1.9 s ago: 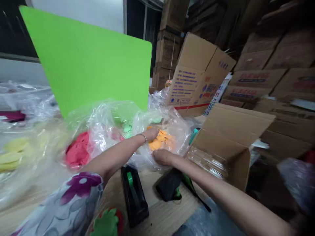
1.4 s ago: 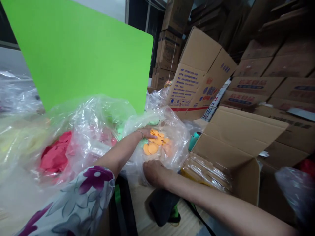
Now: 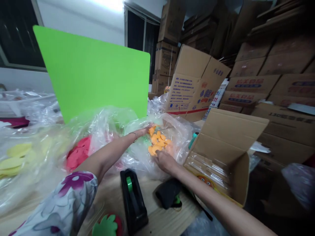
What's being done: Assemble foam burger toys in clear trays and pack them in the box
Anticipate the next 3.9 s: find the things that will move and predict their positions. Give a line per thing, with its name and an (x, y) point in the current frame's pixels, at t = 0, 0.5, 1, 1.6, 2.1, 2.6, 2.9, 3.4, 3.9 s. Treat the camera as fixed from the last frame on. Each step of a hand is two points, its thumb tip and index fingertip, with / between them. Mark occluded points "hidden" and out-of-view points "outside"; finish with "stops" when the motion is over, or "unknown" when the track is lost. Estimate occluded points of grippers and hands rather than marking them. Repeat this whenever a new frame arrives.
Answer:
bunch of orange foam bun slices: (152, 130) (152, 141) (72, 206) outside outside outside outside outside hidden
orange foam bun slice: hidden hidden hidden hidden (85, 229) outside outside outside outside
left hand: (157, 125)/(158, 125) (147, 136)/(153, 136) (59, 222)/(69, 189) outside outside outside outside outside unknown
right hand: (155, 156)/(155, 156) (157, 143)/(160, 137) (91, 209)/(110, 173) outside outside/(96, 221) outside outside outside outside

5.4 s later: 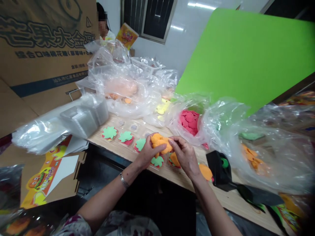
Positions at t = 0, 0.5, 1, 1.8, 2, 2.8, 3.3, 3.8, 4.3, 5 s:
bunch of orange foam bun slices: (160, 143) (157, 146) (137, 143) (130, 151) (115, 154) (126, 144) (104, 150) (103, 149) (103, 147) (110, 144)
orange foam bun slice: hidden (167, 143) (157, 159) (155, 156) stops
orange foam bun slice: hidden hidden hidden (151, 139) (145, 144) (140, 145) (138, 146) stops
orange foam bun slice: hidden hidden hidden hidden hidden (132, 141) (132, 135) (124, 138) (122, 138) hidden
left hand: (166, 145)/(159, 135) (159, 141)/(161, 141) (138, 138)/(140, 139) (129, 137)/(139, 137) (114, 140)/(124, 139) (124, 130)/(129, 132) (101, 138)/(111, 134) (98, 137)/(108, 133) (97, 135)/(107, 131) (104, 128)/(114, 131)
right hand: (170, 140)/(168, 141) (170, 139)/(169, 136) (159, 153)/(158, 154) (155, 137)/(158, 136) (149, 139)/(151, 137) (132, 140)/(131, 141) (133, 131)/(134, 130) (128, 133)/(126, 133) (123, 138)/(123, 134) (111, 143)/(108, 138)

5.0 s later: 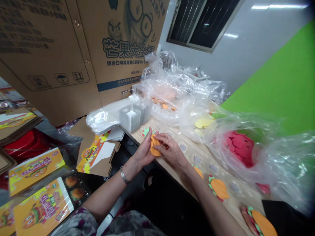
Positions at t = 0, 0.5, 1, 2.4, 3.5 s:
bunch of orange foam bun slices: (156, 146) (159, 144) (150, 140) (135, 143) (136, 143)
orange foam bun slice: hidden hidden (159, 140) (148, 134) (146, 132)
left hand: (152, 129)/(162, 134) (160, 149)/(157, 138) (148, 140)/(150, 142) (135, 141)/(140, 141) (134, 138)/(141, 139)
right hand: (156, 145)/(154, 139) (164, 135)/(162, 142) (164, 133)/(159, 138) (151, 140)/(146, 135) (147, 130)/(148, 127)

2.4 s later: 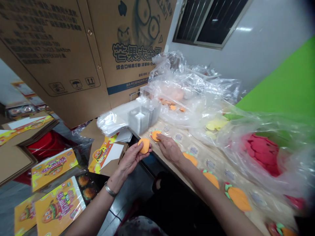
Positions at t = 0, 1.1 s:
right hand: (160, 142)/(155, 137) (156, 132)/(156, 129)

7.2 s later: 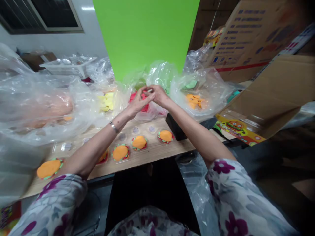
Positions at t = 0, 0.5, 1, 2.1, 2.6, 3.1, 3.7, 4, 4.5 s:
clear clamshell tray with foam burger: (166, 137) (166, 137) (166, 144) (168, 170) (161, 176) stops
orange foam bun slice: (166, 136) (166, 136) (167, 143) (166, 168) (161, 173) stops
left hand: (151, 94)/(150, 88) (161, 151)/(159, 143) (161, 140)/(167, 144) (154, 158)/(170, 159) (152, 163)/(162, 164) stops
right hand: (149, 95)/(149, 99) (181, 144)/(171, 129) (178, 149)/(171, 134) (183, 149)/(179, 142) (170, 168)/(165, 158) (166, 183)/(163, 165) (163, 177)/(169, 150) (180, 168)/(185, 159) (170, 171)/(164, 163)

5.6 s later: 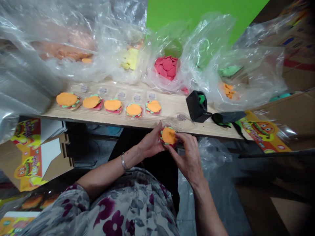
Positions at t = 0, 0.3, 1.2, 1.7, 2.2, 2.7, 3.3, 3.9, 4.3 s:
clear clamshell tray with foam burger: (169, 136) (169, 137) (172, 135) (175, 143) (164, 173) (161, 185) (163, 179) (165, 191) (159, 174)
orange foam bun slice: (169, 136) (169, 136) (172, 135) (175, 142) (164, 173) (160, 185) (163, 180) (165, 192) (158, 174)
left hand: (161, 123)/(172, 128) (162, 125)/(173, 131) (161, 120)/(178, 128) (181, 147)/(183, 140) (164, 175)/(159, 162) (161, 177)/(158, 176) (163, 170)/(160, 170) (167, 184)/(163, 184) (162, 164)/(159, 164)
right hand: (170, 145)/(173, 135) (169, 142)/(173, 140) (178, 140)/(181, 126) (183, 151)/(181, 142) (169, 166)/(170, 166) (168, 181)/(168, 182) (172, 176)/(171, 175) (166, 183)/(166, 185) (171, 171)/(171, 172)

